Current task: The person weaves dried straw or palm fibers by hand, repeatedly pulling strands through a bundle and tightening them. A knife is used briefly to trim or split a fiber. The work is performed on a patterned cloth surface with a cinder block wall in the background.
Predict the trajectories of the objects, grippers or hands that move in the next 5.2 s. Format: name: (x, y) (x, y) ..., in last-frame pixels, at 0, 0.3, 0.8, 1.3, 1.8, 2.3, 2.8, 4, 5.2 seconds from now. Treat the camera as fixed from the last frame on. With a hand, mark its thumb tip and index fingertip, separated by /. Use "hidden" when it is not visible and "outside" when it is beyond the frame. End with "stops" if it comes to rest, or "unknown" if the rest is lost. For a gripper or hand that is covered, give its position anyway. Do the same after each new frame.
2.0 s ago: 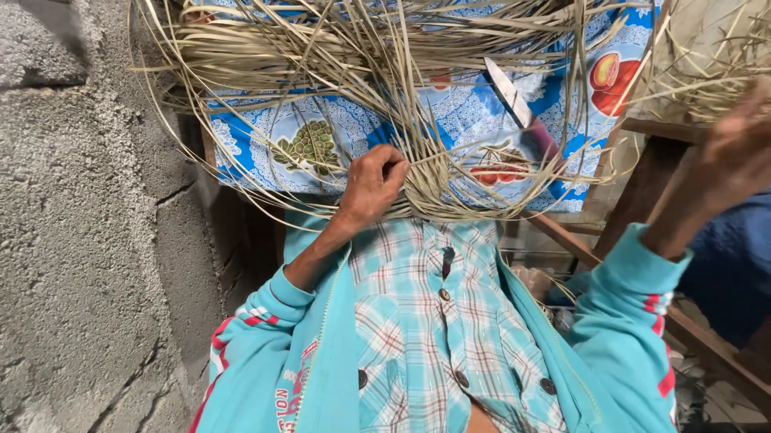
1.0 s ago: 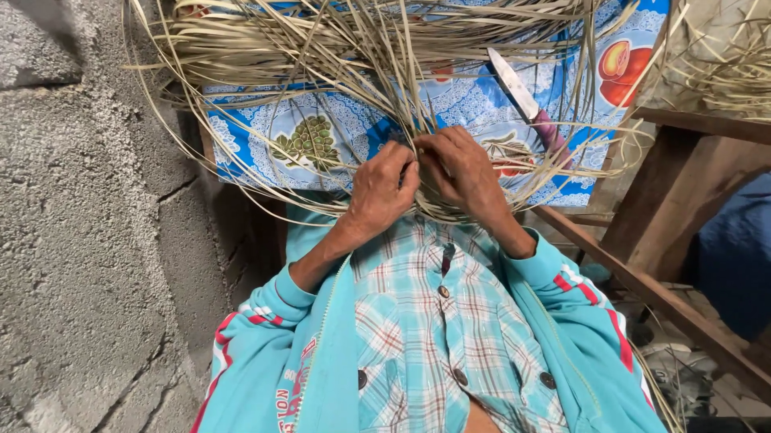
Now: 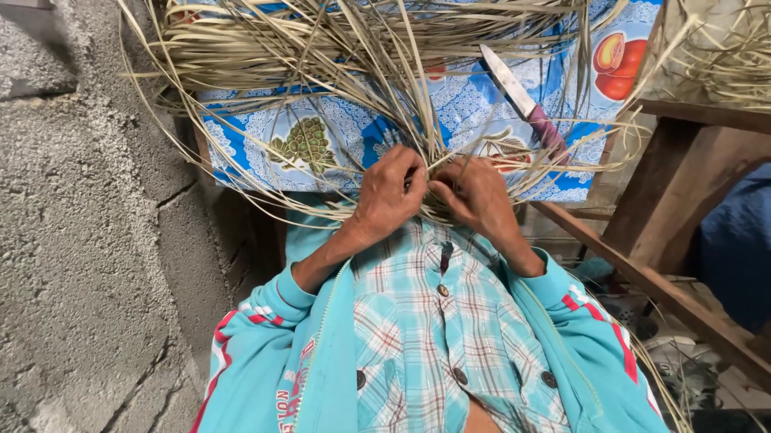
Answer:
partly woven bundle of straw strands: (430, 172) (432, 175) (430, 167) (438, 173) (444, 171) (438, 167) (445, 166) stops
left hand: (421, 168)/(420, 175) (423, 176)/(423, 180) (420, 170)/(421, 167) (420, 159)/(424, 162) (430, 172)/(430, 172) (426, 164)/(426, 165) (429, 161)/(429, 164) (429, 153)/(433, 161) (436, 162)/(435, 161)
right hand: (432, 183)/(435, 185) (436, 176)/(437, 182) (431, 164)/(423, 148) (445, 186)/(449, 184) (443, 170)/(445, 174) (439, 162)/(438, 152) (450, 182)/(455, 179) (447, 173)/(446, 167) (455, 158)/(449, 141)

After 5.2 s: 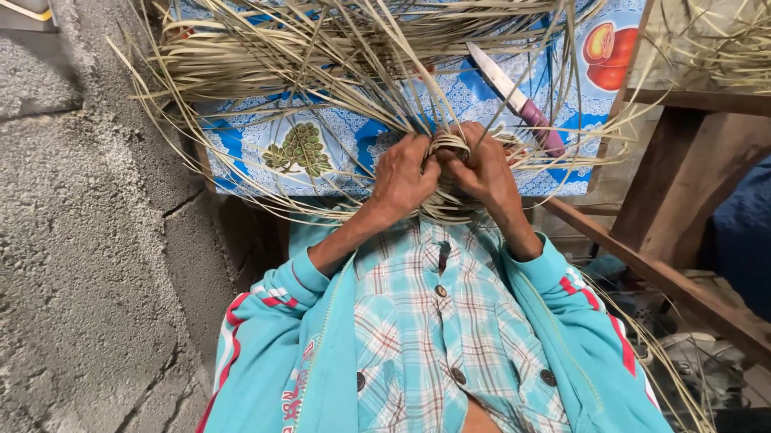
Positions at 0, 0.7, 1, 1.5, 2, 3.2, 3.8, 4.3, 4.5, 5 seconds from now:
partly woven bundle of straw strands: (441, 160) (444, 166) (451, 163) (451, 164) (448, 165) (456, 162) (455, 165) (464, 165) (463, 163) (452, 167)
left hand: (431, 160)/(429, 159) (434, 161)/(434, 158) (438, 160)/(440, 159) (440, 167)/(441, 159) (433, 164)/(444, 157) (445, 161)/(446, 157) (442, 164)/(447, 155) (453, 164)/(458, 149) (452, 164)/(453, 155) (456, 162)/(449, 158)
right hand: (447, 155)/(442, 138) (454, 178)/(460, 179) (453, 161)/(455, 168) (460, 163)/(458, 152) (461, 167)/(459, 155) (464, 160)/(458, 147) (470, 171)/(476, 165) (474, 164)/(473, 146) (480, 167)/(482, 155) (460, 198)/(476, 174)

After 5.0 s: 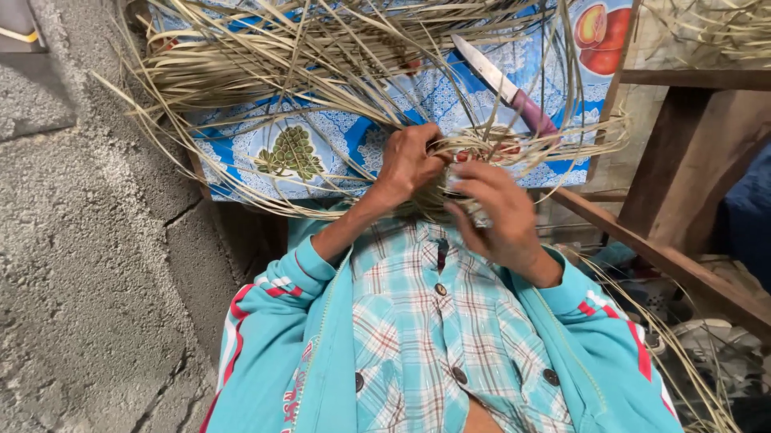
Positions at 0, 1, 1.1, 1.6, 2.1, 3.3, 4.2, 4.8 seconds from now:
partly woven bundle of straw strands: (443, 162) (432, 162) (430, 163) (416, 174) (415, 166) (406, 172) (406, 171) (404, 155)
left hand: (448, 157)/(441, 153) (434, 128)/(430, 122) (436, 126)/(430, 124) (341, 23)/(355, 13) outside (391, 178)/(386, 180) (397, 178)/(395, 178) (392, 159)/(389, 158)
right hand: (448, 194)/(462, 170) (449, 192)/(442, 143) (447, 193)/(437, 151) (441, 188)/(431, 174) (485, 212)/(486, 201) (411, 191)/(408, 184) (402, 178)/(408, 187) (403, 180)/(388, 178)

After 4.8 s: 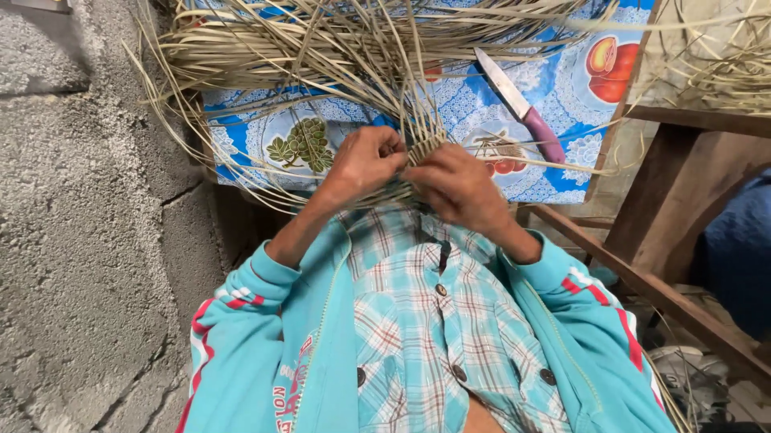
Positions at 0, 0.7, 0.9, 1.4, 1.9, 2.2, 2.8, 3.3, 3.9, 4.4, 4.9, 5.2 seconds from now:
partly woven bundle of straw strands: (419, 156) (440, 168) (439, 166) (447, 170) (442, 166) (442, 166) (432, 168) (439, 169) (450, 172) (445, 172) (433, 174) (431, 175)
left hand: (405, 160)/(401, 159) (415, 156)/(415, 166) (414, 150)/(406, 164) (432, 170)/(430, 168) (425, 174)/(415, 172) (427, 171)/(420, 170) (429, 155)/(420, 150) (424, 157)/(423, 155) (459, 215)/(461, 221) (422, 172)/(415, 172) (415, 172)/(420, 174) (417, 173)/(425, 176)
right hand: (419, 179)/(405, 175) (486, 207)/(485, 207) (617, 205)/(621, 206) (496, 161)/(496, 147) (470, 179)/(449, 182) (461, 165)/(454, 150) (435, 166)/(442, 161) (448, 165)/(459, 171) (635, 167)/(635, 172) (535, 181)/(555, 148) (432, 175)/(431, 149) (435, 190)/(430, 184)

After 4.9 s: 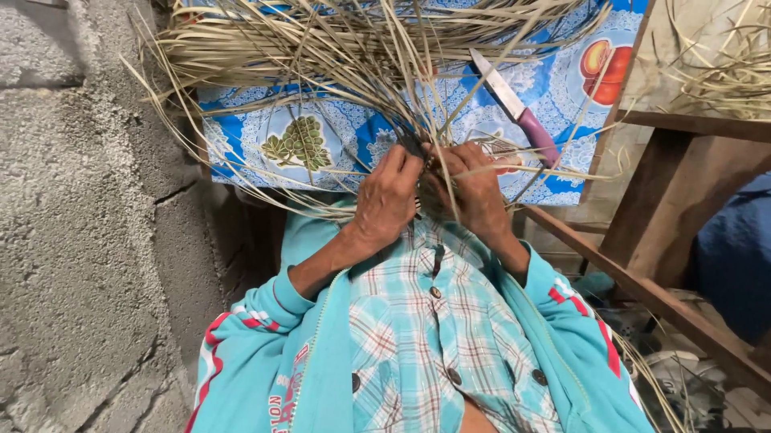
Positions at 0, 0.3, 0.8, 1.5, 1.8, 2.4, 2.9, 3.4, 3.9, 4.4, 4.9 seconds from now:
partly woven bundle of straw strands: (429, 174) (427, 176) (429, 170) (430, 171) (428, 172) (445, 174) (435, 180) stops
left hand: (411, 172)/(416, 175) (413, 174)/(422, 177) (423, 178)/(419, 178) (422, 168)/(423, 169) (419, 162)/(428, 156) (455, 219)/(462, 220) (420, 176)/(409, 180) (413, 175)/(415, 178) (416, 186)/(420, 187) (418, 181)/(420, 180) (417, 178)/(422, 179)
right hand: (428, 175)/(428, 149) (431, 190)/(426, 185) (431, 193)/(439, 179) (429, 170)/(423, 148) (426, 174)/(427, 167) (545, 144)/(526, 165) (444, 171)/(444, 164) (453, 158)/(451, 151) (428, 186)/(430, 198) (444, 178)/(446, 188) (431, 179)/(432, 175)

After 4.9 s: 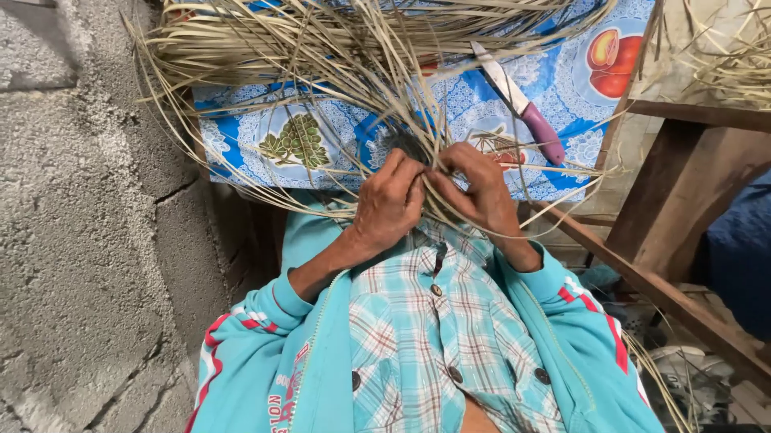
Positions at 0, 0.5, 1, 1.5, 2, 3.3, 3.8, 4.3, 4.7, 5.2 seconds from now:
partly woven bundle of straw strands: (430, 177) (433, 175) (439, 178) (415, 169) (440, 169) (438, 164) (432, 179) (450, 172) (435, 175) (431, 173)
left hand: (417, 177)/(421, 178) (421, 172)/(421, 177) (430, 180)/(427, 181) (415, 162)/(413, 163) (436, 167)/(433, 171) (447, 139)/(425, 161) (454, 138)/(445, 122) outside (424, 162)/(399, 165) (399, 148)/(401, 148)
right hand: (430, 179)/(431, 174) (434, 190)/(447, 187) (445, 177)/(450, 180) (407, 196)/(416, 189) (454, 229)/(455, 226) (439, 180)/(461, 142) (448, 211)/(446, 174) (476, 192)/(468, 159) (463, 194)/(454, 161) (455, 194)/(449, 160)

